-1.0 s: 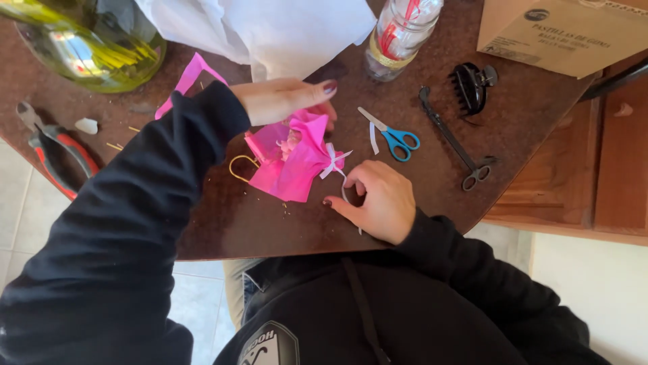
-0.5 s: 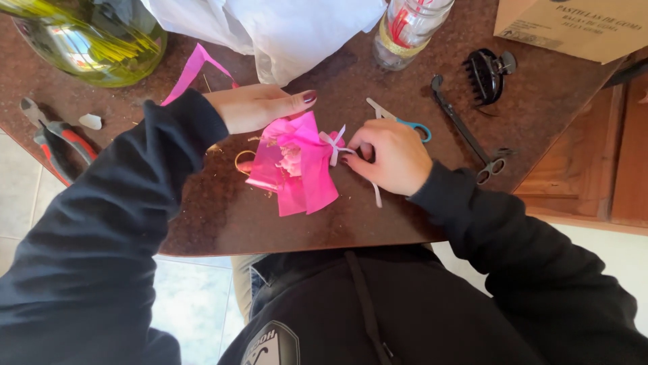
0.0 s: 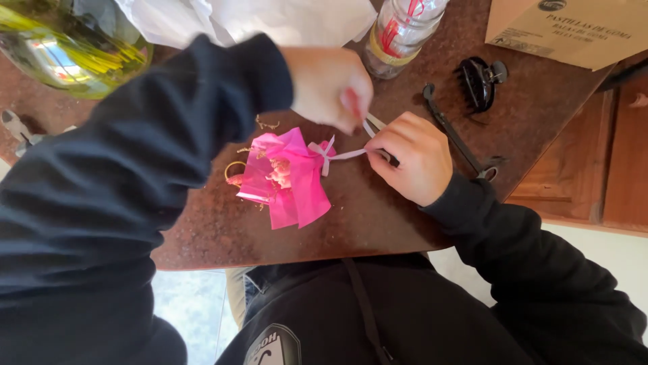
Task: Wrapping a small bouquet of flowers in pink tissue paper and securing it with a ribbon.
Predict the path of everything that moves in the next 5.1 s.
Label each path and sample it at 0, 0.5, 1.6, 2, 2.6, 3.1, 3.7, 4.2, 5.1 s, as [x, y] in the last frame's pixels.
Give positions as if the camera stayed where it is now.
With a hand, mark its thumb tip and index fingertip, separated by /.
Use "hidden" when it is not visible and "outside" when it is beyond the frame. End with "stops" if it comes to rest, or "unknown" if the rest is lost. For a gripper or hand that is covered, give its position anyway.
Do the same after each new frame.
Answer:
long black wick trimmer: [455, 137] [455, 137] [455, 137] [458, 130] [448, 127] [454, 200] [406, 180] [409, 179] [412, 179]
thin white ribbon: [330, 156] [330, 155] [329, 149] [329, 149] [323, 149] [321, 153] stops
left hand: [349, 129]/[353, 121] [342, 163]/[347, 148] [337, 146]/[365, 151] [343, 147]/[367, 154] [339, 156]/[366, 160] [328, 152]/[361, 168] [329, 161]/[366, 174] stops
right hand: [373, 151]/[374, 148] [374, 156]/[373, 157] [489, 185]/[490, 160] [492, 167]/[493, 155] [468, 175]/[476, 160] [511, 234]/[485, 217] [463, 201]/[443, 196] [462, 199]/[446, 189] [465, 196]/[446, 190]

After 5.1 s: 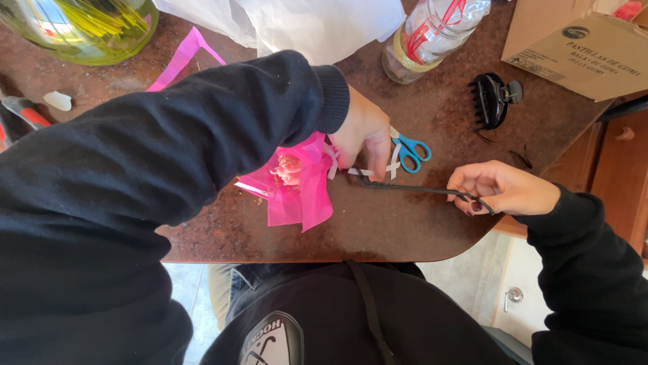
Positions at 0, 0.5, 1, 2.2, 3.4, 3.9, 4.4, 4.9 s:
small bouquet wrapped in pink tissue paper: [293, 173] [293, 173] [293, 173] [310, 148] [349, 90] [357, 131] [362, 109] [337, 93]
long black wick trimmer: [425, 190] [423, 192] [484, 161] [485, 121] stops
thin white ribbon: [335, 159] [335, 159] [334, 163] [349, 145] hidden hidden hidden hidden
left hand: [340, 167]/[376, 182] [339, 166]/[375, 181] [364, 127]/[418, 113] [216, 261]/[228, 243] [330, 119]/[333, 67] [345, 145]/[367, 74] [327, 156]/[332, 134] [334, 141]/[347, 82]
right hand: [473, 210]/[452, 201] [469, 211]/[454, 205] [517, 199]/[510, 186] [344, 153]/[334, 127] [364, 138]/[402, 70] [367, 130]/[386, 99] [371, 119]/[392, 82] [372, 117]/[390, 89]

